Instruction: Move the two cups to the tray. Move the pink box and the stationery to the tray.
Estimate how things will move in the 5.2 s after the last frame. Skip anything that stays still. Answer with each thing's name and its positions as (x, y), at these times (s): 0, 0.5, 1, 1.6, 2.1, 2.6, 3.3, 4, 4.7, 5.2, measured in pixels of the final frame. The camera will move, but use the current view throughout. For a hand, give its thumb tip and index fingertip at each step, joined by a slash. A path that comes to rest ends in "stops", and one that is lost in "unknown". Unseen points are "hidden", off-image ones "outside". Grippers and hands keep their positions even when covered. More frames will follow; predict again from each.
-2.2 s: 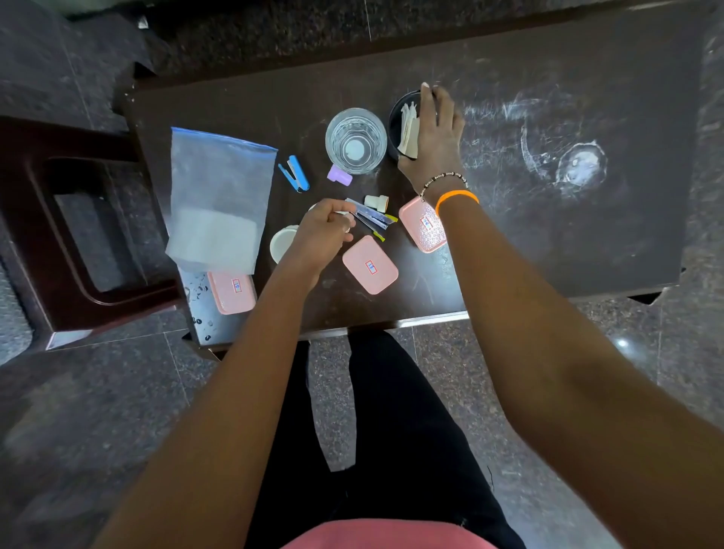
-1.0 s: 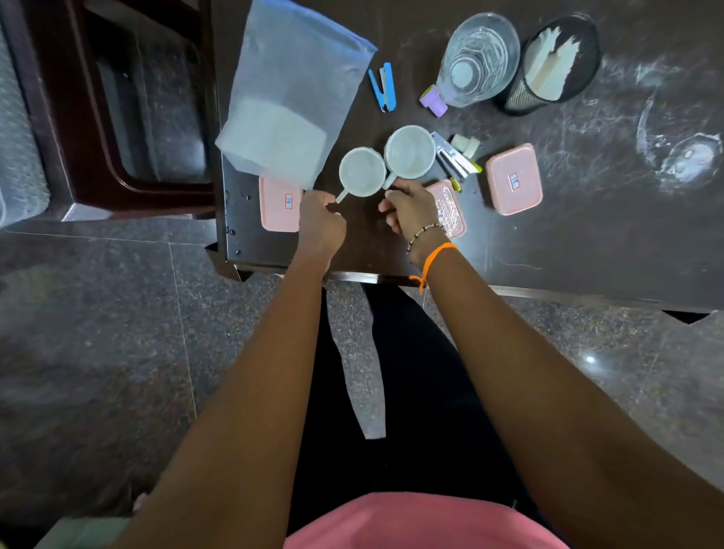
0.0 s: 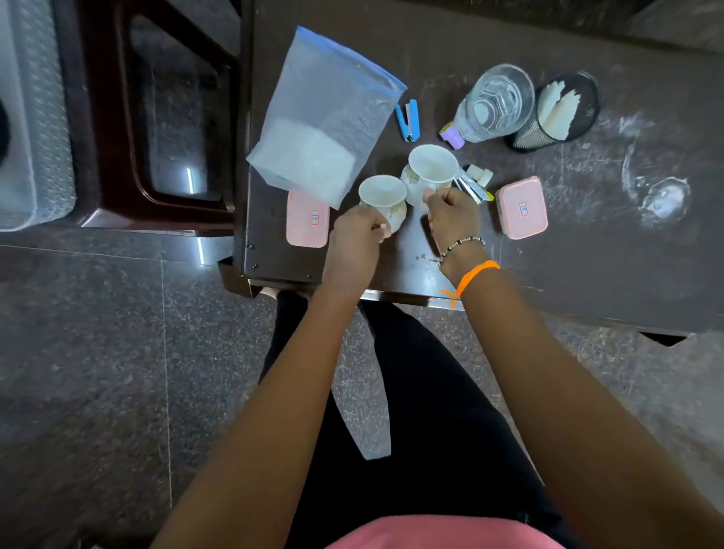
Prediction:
small white cup: (382, 199) (45, 209) outside outside outside stops
larger white cup: (431, 172) (98, 144) outside outside stops
pink lidded box: (308, 218) (308, 218) (308, 218) (308, 218) (308, 218) (308, 218) (338, 230) (269, 235) outside outside
pink lidded box: (456, 233) (456, 233) (456, 233) (456, 233) (456, 233) (456, 233) (448, 235) (335, 217) outside outside
left hand: (372, 231)/(380, 230) (82, 271)/(91, 260) outside (16, 205)/(23, 212) (69, 210)/(88, 208) (286, 260)/(295, 261) (326, 258)/(323, 257) (251, 262)/(249, 255) outside outside
right hand: (425, 191)/(432, 209) (168, 179)/(149, 199) outside (9, 130)/(36, 105) (113, 170)/(105, 178) (383, 238)/(377, 233) (464, 251)/(470, 243) (359, 235)/(349, 227) (42, 21)/(32, 15) (13, 5)/outside

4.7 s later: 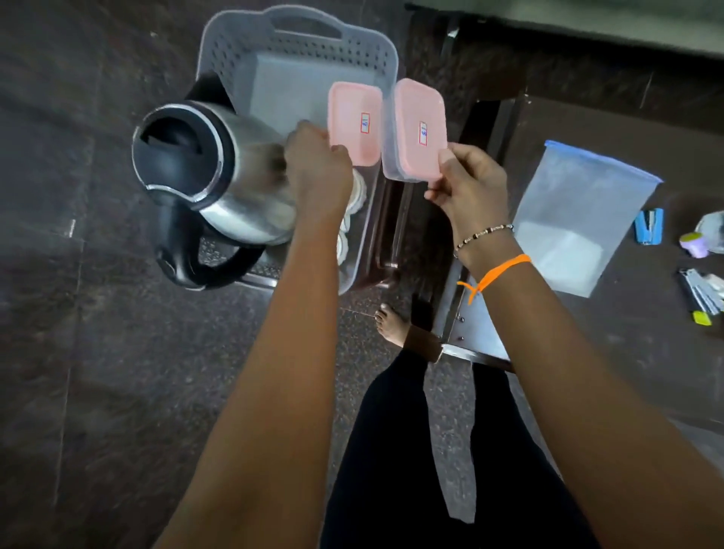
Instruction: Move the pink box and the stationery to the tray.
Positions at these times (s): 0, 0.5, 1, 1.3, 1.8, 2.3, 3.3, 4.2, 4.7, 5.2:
pink lidded box: (355, 123) (341, 117) (360, 148) (360, 148) (360, 148) (360, 148) (360, 148) (360, 148) (360, 148) hidden
pink lidded box: (416, 130) (378, 106) (349, 125) stops
pink lidded box: outside outside outside outside outside outside (716, 335) (504, 216) (340, 101) (291, 98)
bunch of grey and yellow stationery: (701, 294) (701, 294) (701, 294) (701, 294) (701, 294) (701, 294) (677, 322) (440, 235) (324, 205) (318, 199)
left hand: (328, 149)/(320, 137) (331, 141)/(327, 130) (321, 156)/(328, 127) (420, 209)/(439, 196) (617, 328)/(633, 332) (685, 328)/(701, 307) (665, 336)/(655, 324) (450, 271)/(433, 266) (337, 235)/(320, 232) (325, 226)/(314, 227)
right hand: (444, 155)/(436, 150) (400, 134)/(399, 128) (394, 154)/(376, 146) (458, 220)/(442, 213) (661, 341)/(648, 327) outside outside (523, 245)/(537, 247) (366, 129)/(367, 123) (319, 82)/(326, 71)

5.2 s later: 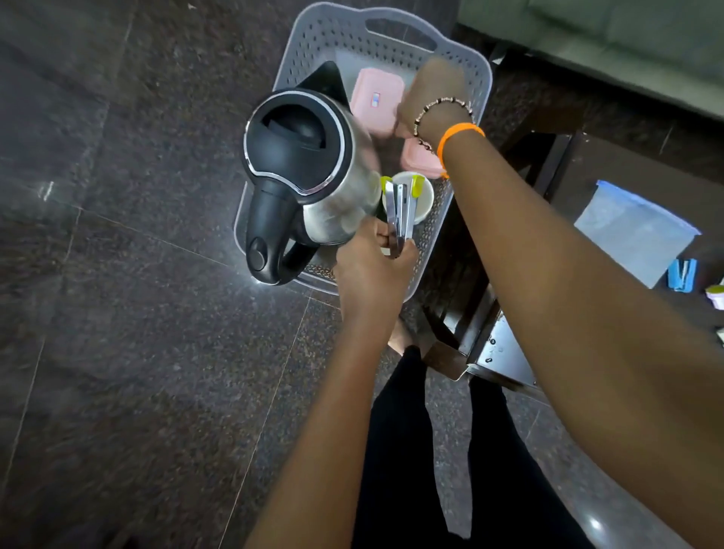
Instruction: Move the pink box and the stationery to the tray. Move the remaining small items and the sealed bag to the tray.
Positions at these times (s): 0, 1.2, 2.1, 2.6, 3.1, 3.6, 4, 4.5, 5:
pink lidded box: (377, 102) (404, 83) (387, 123) stops
bunch of grey and yellow stationery: (400, 208) (440, 78) (449, 98) stops
blue stapler: (681, 274) (681, 274) (681, 274) (681, 274) (688, 270) (669, 320) (647, 320) (469, 167) (437, 149)
small white stamp-like item: outside outside outside outside (696, 340) (677, 346) (638, 338) (496, 209) (472, 89)
left hand: (409, 238)/(396, 236) (396, 104)/(389, 79) (547, 255)/(565, 252) (663, 320)/(668, 315) (684, 308)/(704, 272) (660, 323)/(662, 318) (637, 334)/(666, 320) (466, 198)/(482, 150) (401, 102)/(418, 89)
right hand: (415, 91)/(419, 81) (454, 84)/(447, 73) (574, 268)/(562, 263) (709, 346)/(701, 327) (708, 358)/(705, 333) (695, 356)/(687, 341) (640, 345)/(659, 336) (497, 216)/(521, 209) (489, 107)/(476, 85)

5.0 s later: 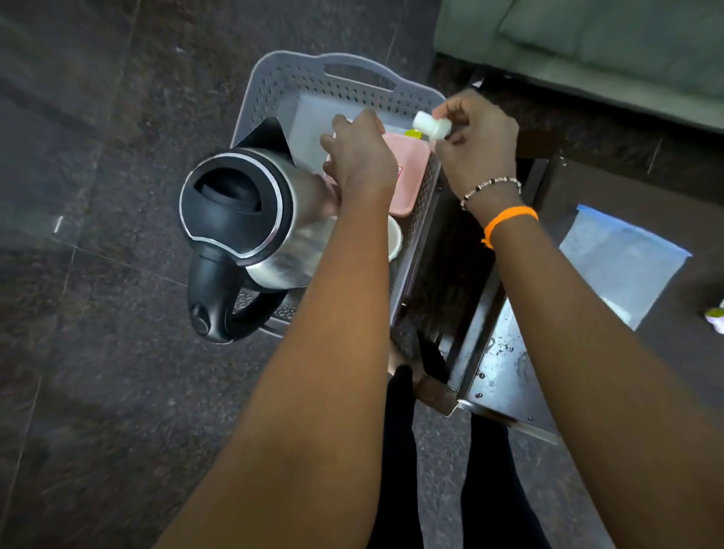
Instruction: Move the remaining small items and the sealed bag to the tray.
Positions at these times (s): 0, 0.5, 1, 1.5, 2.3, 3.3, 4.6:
blue stapler: (392, 190) (369, 173) (349, 159) stops
small white stamp-like item: (431, 126) (395, 119) stops
small purple stamp-like item: (716, 319) (716, 319) (716, 319) (716, 319) (621, 308) hidden (313, 159)
zip bag with white contents: (622, 263) (622, 263) (622, 263) (622, 263) (622, 263) hidden (605, 288)
left hand: (358, 143)/(377, 128) (356, 153)/(370, 120) (518, 295)/(552, 283) (635, 345)/(652, 347) (576, 297)/(590, 286) (373, 252)/(375, 213) (552, 349)/(562, 348)
right hand: (446, 144)/(432, 123) (443, 114)/(417, 97) (589, 282)/(572, 269) (715, 344)/(718, 306) (620, 316)/(623, 297) (319, 145)/(306, 143) (619, 319)/(618, 307)

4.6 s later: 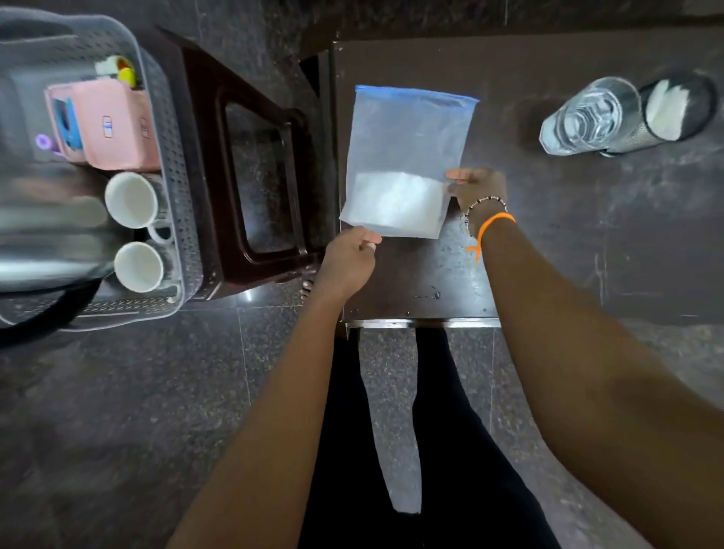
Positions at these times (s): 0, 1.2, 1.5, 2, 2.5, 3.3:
zip bag with white contents: (405, 164) (382, 242) (333, 238) (192, 154) outside outside
left hand: (365, 243)/(381, 239) (338, 222)/(317, 194) (278, 227)/(275, 229) (146, 225)/(126, 209) (137, 208)/(147, 194) (147, 194)/(156, 181)
right hand: (443, 190)/(446, 178) (417, 220)/(424, 218) (373, 184)/(376, 197) (263, 143)/(249, 121) (74, 97)/(30, 58) (110, 103)/(100, 93)

